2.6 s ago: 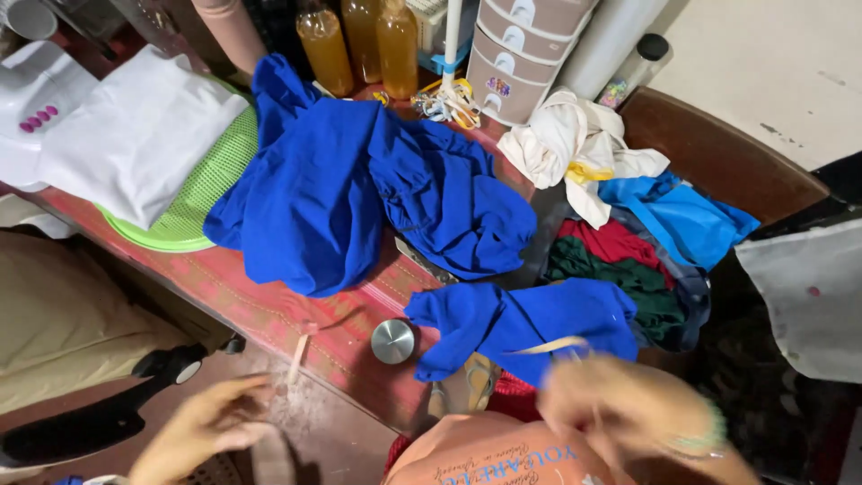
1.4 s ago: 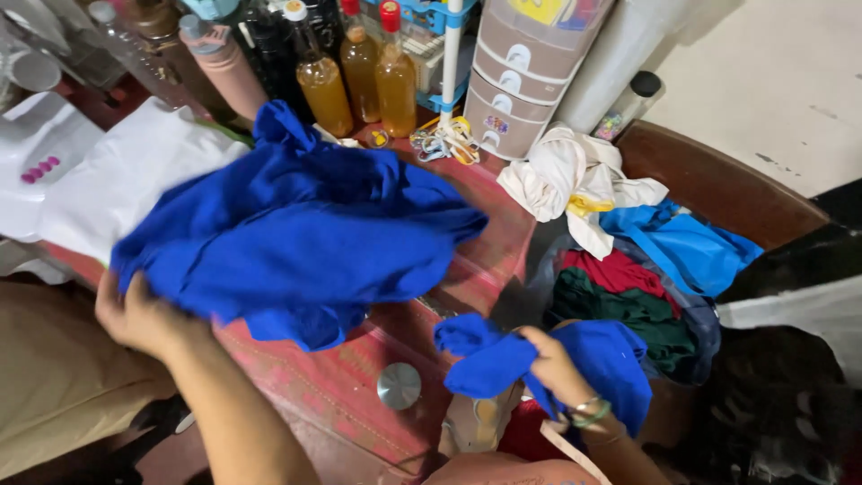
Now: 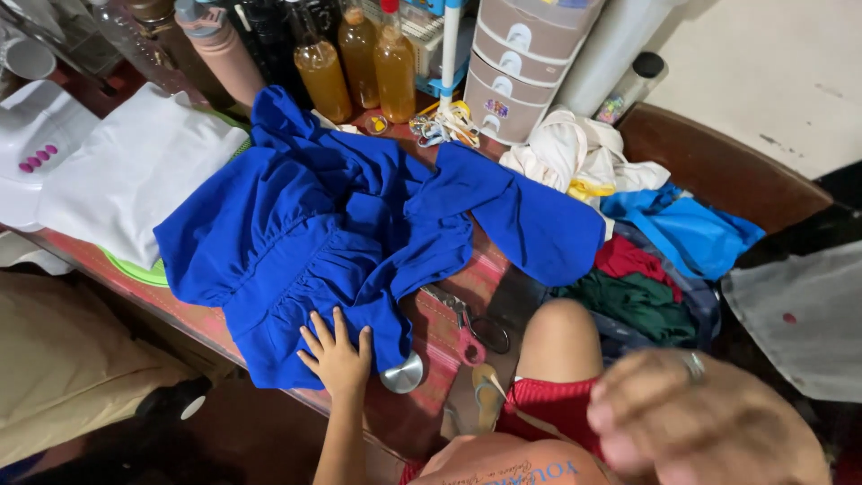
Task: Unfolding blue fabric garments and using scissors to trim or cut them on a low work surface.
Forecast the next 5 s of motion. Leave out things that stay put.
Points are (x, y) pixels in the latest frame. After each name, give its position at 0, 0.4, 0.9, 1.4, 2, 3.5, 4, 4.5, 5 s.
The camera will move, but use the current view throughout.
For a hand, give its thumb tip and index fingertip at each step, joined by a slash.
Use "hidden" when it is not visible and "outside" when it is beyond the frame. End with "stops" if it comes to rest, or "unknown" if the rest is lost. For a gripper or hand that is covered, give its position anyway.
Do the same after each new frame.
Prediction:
royal blue sleeve piece: (519, 216) (519, 216) (519, 216) (519, 216) (519, 216) (519, 216) (541, 219) (498, 249) (490, 272)
left hand: (368, 329)/(334, 309) (371, 330)/(339, 308) (373, 331)/(343, 311) (376, 337)/(344, 315) (381, 357)/(353, 340) (379, 362)/(345, 362) (382, 361)/(347, 360) (382, 361)/(347, 361) (405, 348)/(373, 350)
right hand: outside/(661, 481) (485, 337)/(476, 313) (475, 393)/(470, 355) (480, 401)/(470, 357) (549, 327)/(548, 300) (601, 250)/(599, 248) (605, 242)/(598, 236) (538, 321)/(511, 306) (554, 271)/(544, 264)

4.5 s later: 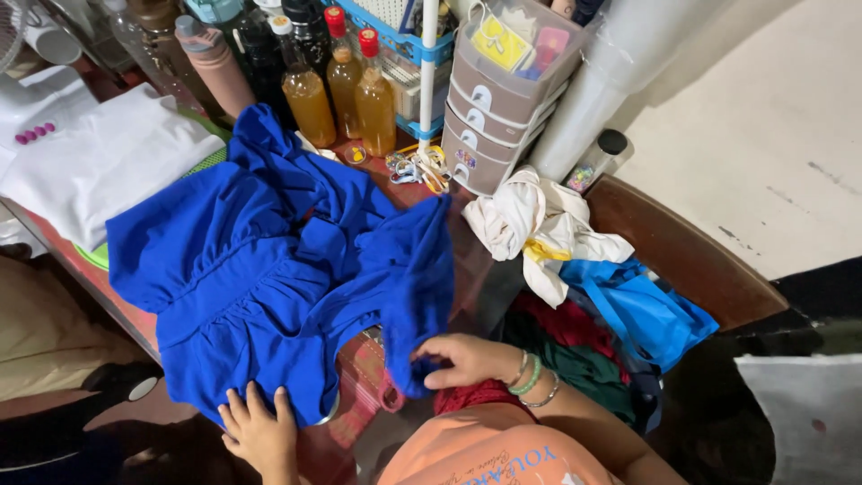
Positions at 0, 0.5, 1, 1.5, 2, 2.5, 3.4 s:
royal blue dress: (249, 269) (249, 269) (249, 269) (249, 269) (205, 272) (220, 254) (220, 254)
royal blue sleeve piece: (418, 296) (415, 318) (419, 294) (343, 265) (278, 262) (280, 282) (280, 282)
cream cloth with yellow trim: (541, 229) (541, 229) (541, 229) (541, 229) (541, 229) (524, 227) (534, 234)
left hand: (283, 388)/(248, 382) (300, 379)/(267, 375) (437, 325)/(432, 272) (306, 274)/(312, 257) (241, 334)/(234, 307) (340, 326)/(334, 308) (450, 263)/(458, 240)
right hand: (427, 377)/(409, 356) (478, 328)/(472, 320) (473, 348)/(469, 328) (476, 352)/(473, 329) (497, 267)/(504, 246) (432, 261)/(425, 244) (517, 349)/(511, 343)

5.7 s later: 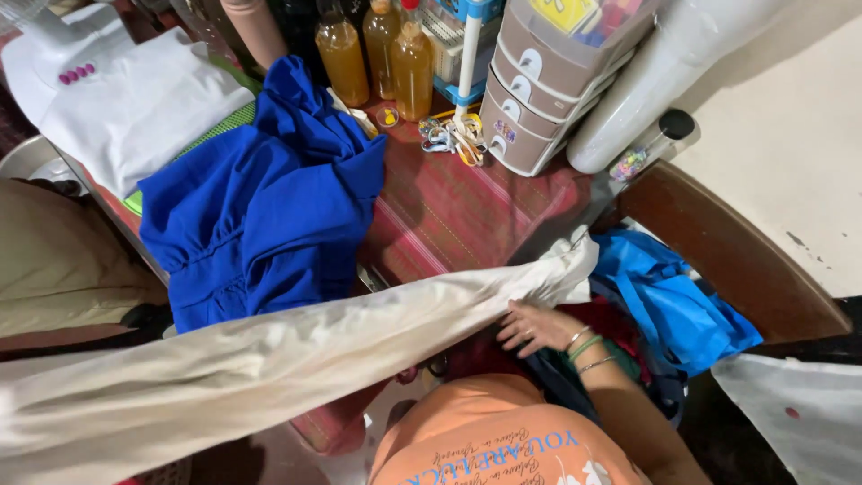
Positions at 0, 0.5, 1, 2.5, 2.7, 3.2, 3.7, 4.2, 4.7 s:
cream cloth with yellow trim: hidden (318, 366) (376, 252) (473, 249) (469, 260) (466, 263) (528, 209) (532, 213) (506, 223)
right hand: (508, 299)/(503, 326) (525, 254)/(511, 252) (668, 120)/(645, 112) (573, 262)/(567, 265) (591, 247)/(594, 253) (570, 242)/(572, 237) (580, 248)/(606, 239) (535, 253)/(555, 223) (483, 270)/(494, 240)

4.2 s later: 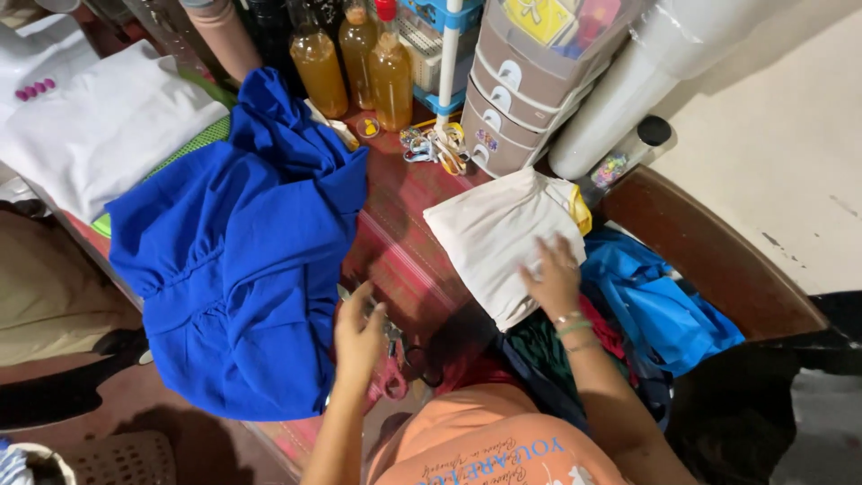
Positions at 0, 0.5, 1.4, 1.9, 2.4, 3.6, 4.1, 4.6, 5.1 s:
royal blue sleeve piece: (276, 276) (276, 276) (364, 317) (283, 363) (307, 376) (394, 388) (385, 319) (408, 316) (374, 321)
cream cloth with yellow trim: (509, 240) (473, 255) stops
left hand: (383, 308)/(371, 284) (269, 358)/(229, 356) (368, 343)/(365, 326) (212, 406)/(194, 397) (267, 395)/(260, 377) (382, 411)/(388, 401) (269, 345)/(263, 331) (311, 367)/(312, 367) (175, 417)/(191, 366)
right hand: (517, 266)/(536, 236) (466, 285)/(475, 255) (424, 323)/(416, 312) (389, 354)/(388, 341) (411, 344)/(400, 324) (432, 360)/(400, 311) (498, 259)/(490, 256) (525, 252)/(513, 261) (535, 259)/(517, 260)

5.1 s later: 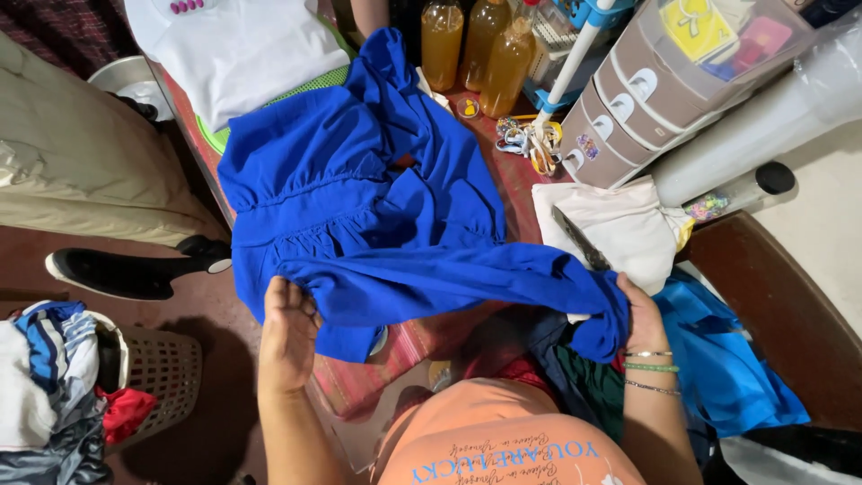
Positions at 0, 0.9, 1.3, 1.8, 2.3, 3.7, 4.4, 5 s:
royal blue dress: (343, 189) (343, 189) (343, 189) (343, 189) (343, 189) (337, 227) (356, 243) (357, 231)
royal blue sleeve piece: (458, 283) (419, 312) (441, 306) (489, 334) (466, 294) (602, 227) stops
left hand: (271, 314)/(288, 276) (244, 363)/(263, 328) (327, 377)/(336, 330) (371, 458)/(452, 458) (328, 329)/(324, 324) (342, 333)/(341, 340) (354, 295)/(321, 276) (398, 220)/(380, 169)
right hand: (620, 271)/(600, 268) (559, 280)/(566, 257) (512, 298)/(513, 286) (484, 345)/(478, 328) (587, 297)/(581, 270) (455, 268)/(455, 249) (494, 364)/(510, 381) (483, 270)/(497, 249)

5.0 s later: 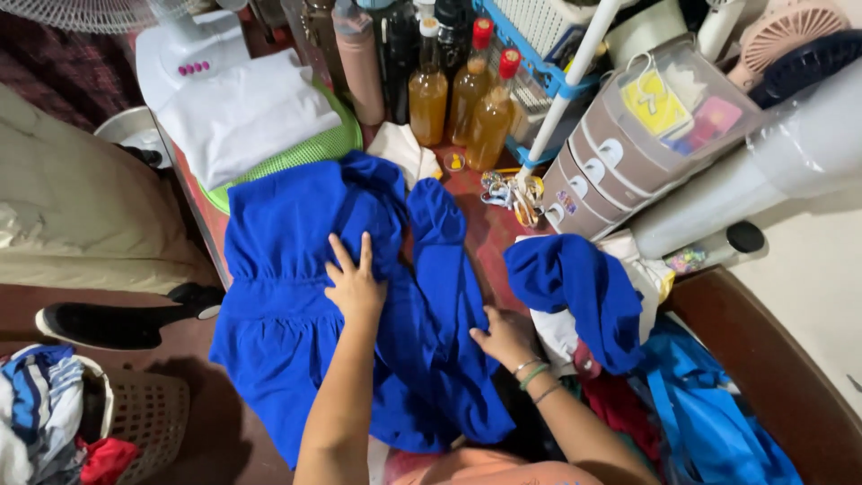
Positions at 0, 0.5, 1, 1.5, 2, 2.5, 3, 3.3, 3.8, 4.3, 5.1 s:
royal blue dress: (343, 296) (312, 265) (302, 265) (321, 279) (321, 286) (330, 295) (328, 262) (344, 277) (338, 269) (340, 271) (348, 274)
left hand: (385, 282)/(368, 235) (204, 231)/(192, 226) (373, 310)/(360, 318) (387, 378)/(392, 374) (323, 396)/(279, 389) (273, 345)/(250, 344) (228, 268)/(232, 256) (262, 300)/(226, 297) (358, 292)/(336, 269) (336, 369)/(329, 375) (386, 390)/(346, 368)
right hand: (470, 330)/(485, 307) (483, 331)/(476, 310) (489, 295)/(490, 283) (465, 263)/(470, 281) (461, 244)/(457, 279) (509, 270)/(515, 279) (508, 276)/(506, 280) (505, 280)/(511, 288) (491, 212)/(490, 218) (489, 280)/(490, 272) (474, 269)/(471, 264)

